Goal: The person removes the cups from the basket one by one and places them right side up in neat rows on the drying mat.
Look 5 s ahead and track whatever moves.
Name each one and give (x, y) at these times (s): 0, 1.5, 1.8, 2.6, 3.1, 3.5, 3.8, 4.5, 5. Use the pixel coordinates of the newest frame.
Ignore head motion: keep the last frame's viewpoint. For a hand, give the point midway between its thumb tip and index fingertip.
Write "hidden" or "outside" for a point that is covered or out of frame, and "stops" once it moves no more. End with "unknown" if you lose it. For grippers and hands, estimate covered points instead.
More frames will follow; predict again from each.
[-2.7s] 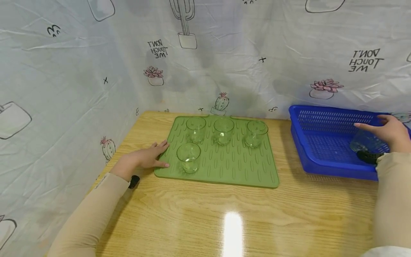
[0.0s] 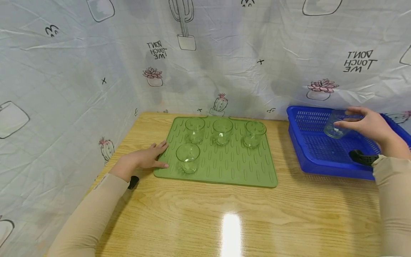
clear glass cup: (339, 124) (319, 117) (311, 118) (286, 125) (266, 131) (250, 140) (241, 145) (226, 157) (223, 163)
right hand: (343, 114) (315, 108) (308, 110) (278, 121) (259, 127) (243, 137) (235, 142) (220, 154) (216, 160)

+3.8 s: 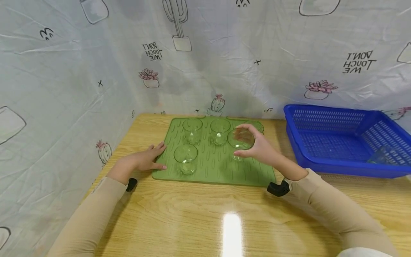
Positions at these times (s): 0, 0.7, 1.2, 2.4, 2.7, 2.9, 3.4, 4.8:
clear glass cup: (240, 144) (225, 157) (222, 163) stops
right hand: (233, 142) (219, 154) (215, 161) (218, 157) (224, 156) (231, 155) (254, 146) (339, 131)

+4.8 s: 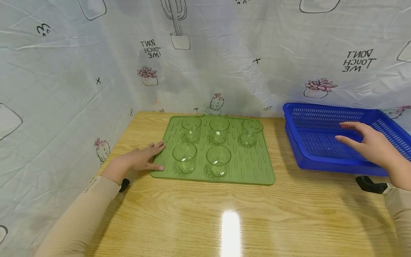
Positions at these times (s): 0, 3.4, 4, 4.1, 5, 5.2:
clear glass cup: hidden hidden (349, 127) (347, 126) (320, 120) (318, 118)

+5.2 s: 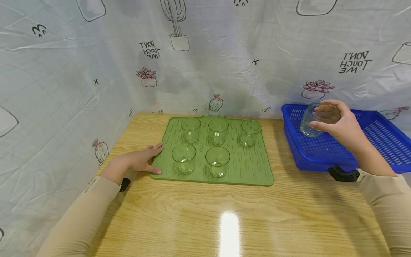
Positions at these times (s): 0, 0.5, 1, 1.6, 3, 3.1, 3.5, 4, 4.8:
clear glass cup: (317, 119) (303, 120) (288, 124) (271, 137) (253, 161) stops
right hand: (315, 112) (299, 113) (283, 118) (264, 133) (247, 159) (247, 160) (248, 161) (249, 159) (253, 146)

